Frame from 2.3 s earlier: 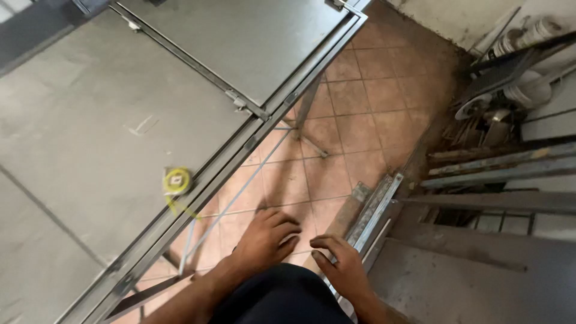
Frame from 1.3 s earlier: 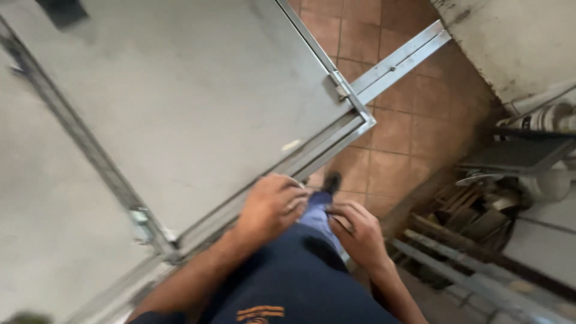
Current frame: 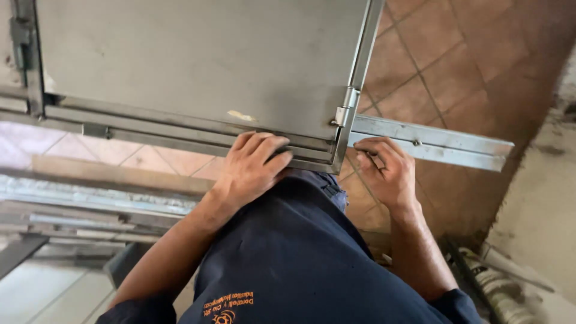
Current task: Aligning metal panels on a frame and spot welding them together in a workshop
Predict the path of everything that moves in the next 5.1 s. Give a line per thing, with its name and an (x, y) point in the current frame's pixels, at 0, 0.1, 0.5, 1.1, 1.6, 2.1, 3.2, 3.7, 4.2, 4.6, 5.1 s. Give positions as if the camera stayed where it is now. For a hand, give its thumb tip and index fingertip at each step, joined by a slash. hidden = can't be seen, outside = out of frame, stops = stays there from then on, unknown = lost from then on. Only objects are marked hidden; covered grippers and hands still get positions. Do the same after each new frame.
left hand: (294, 164)/(288, 156) (298, 164)/(292, 157) (298, 166)/(286, 150) (300, 164)/(281, 157) (304, 163)/(285, 153) (309, 167)/(285, 142) (330, 170)/(308, 149) (332, 170)/(308, 147) (328, 165)/(307, 147) stops
right hand: (357, 151)/(354, 148) (355, 145)/(353, 141) (355, 142)/(350, 140) (346, 146)/(344, 144) (355, 145)/(352, 144) (357, 146)/(355, 144) (360, 144)/(359, 140) (360, 144)/(358, 141) (358, 145)/(355, 143) (355, 143)/(352, 140) (361, 140)/(358, 138)

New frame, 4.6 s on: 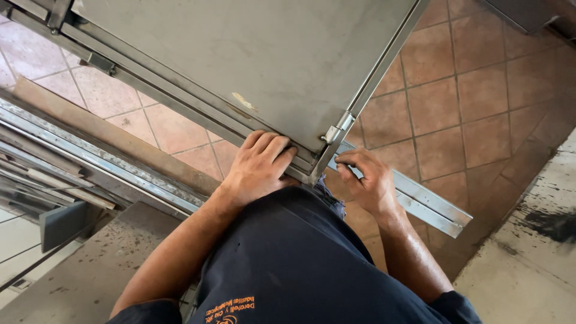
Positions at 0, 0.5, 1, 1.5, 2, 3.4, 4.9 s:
left hand: (303, 178)/(292, 152) (306, 176)/(290, 153) (306, 172)/(293, 151) (308, 181)/(292, 153) (301, 178)/(292, 152) (289, 177)/(289, 155) (289, 170)/(288, 157)

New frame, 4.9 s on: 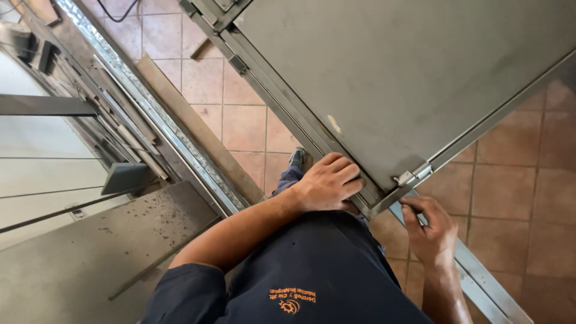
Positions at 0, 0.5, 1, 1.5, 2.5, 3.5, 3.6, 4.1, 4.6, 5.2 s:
left hand: (353, 196)/(358, 183) (356, 195)/(358, 183) (360, 206)/(361, 183) (337, 194)/(336, 171) (105, 112)/(102, 105) outside outside outside outside outside
right hand: (407, 206)/(404, 202) (407, 205)/(405, 199) (405, 205)/(402, 201) (383, 197)/(381, 194) (103, 105)/(107, 104) outside outside outside outside outside

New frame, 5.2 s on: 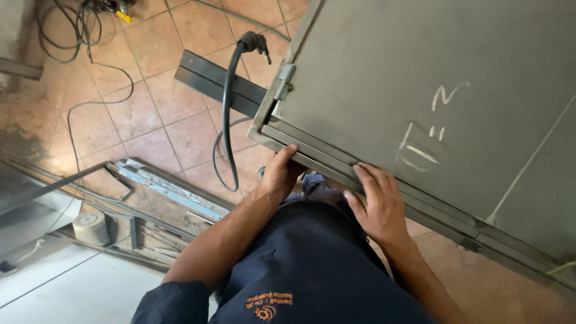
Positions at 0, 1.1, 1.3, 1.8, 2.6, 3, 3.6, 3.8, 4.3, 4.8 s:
left hand: (299, 145)/(296, 140) (306, 145)/(309, 141) (294, 144)/(301, 140) (318, 165)/(318, 191) (423, 277)/(425, 273) (490, 312)/(485, 305) outside outside outside outside
right hand: (346, 191)/(355, 165) (331, 185)/(347, 169) (345, 192)/(360, 180) (370, 204)/(381, 194) (449, 317)/(447, 309) outside outside (575, 302)/(563, 281) outside outside

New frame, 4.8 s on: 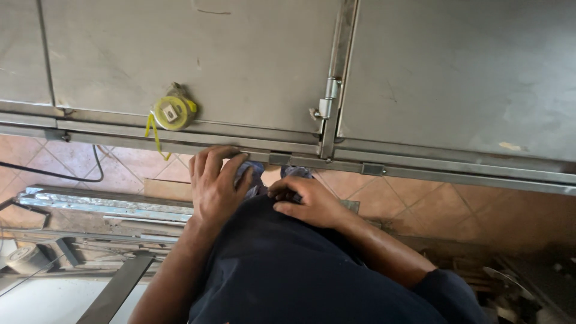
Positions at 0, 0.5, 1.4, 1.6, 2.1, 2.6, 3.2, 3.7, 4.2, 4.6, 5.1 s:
left hand: (250, 165)/(245, 157) (248, 164)/(246, 152) (146, 210)/(139, 199) (79, 236)/(73, 226) outside outside outside outside outside outside outside
right hand: (272, 208)/(269, 189) (276, 207)/(271, 190) (167, 215)/(182, 219) (68, 246)/(85, 249) outside outside outside outside outside outside outside

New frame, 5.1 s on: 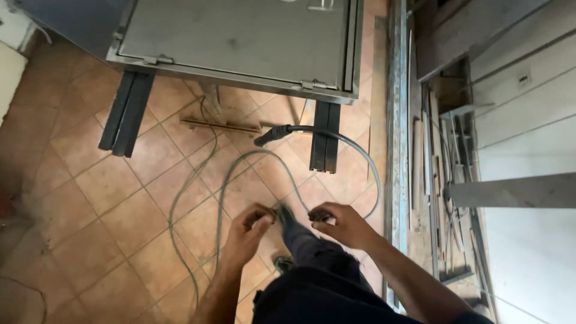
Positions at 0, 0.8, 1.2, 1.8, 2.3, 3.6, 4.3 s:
steel frame with grey hinged panels: (239, 40) (244, 10) outside outside (255, 10) stops
left hand: (270, 216)/(272, 219) (202, 67)/(215, 70) (198, 71)/(205, 71) (199, 69)/(214, 80) (219, 90)/(228, 96) (505, 125)/(499, 128) (448, 10)/(445, 13)
right hand: (312, 225)/(309, 217) (284, 93)/(279, 97) (290, 88)/(285, 94) (288, 84)/(283, 94) (272, 94)/(267, 97) (526, 164)/(513, 159) (494, 17)/(485, 20)

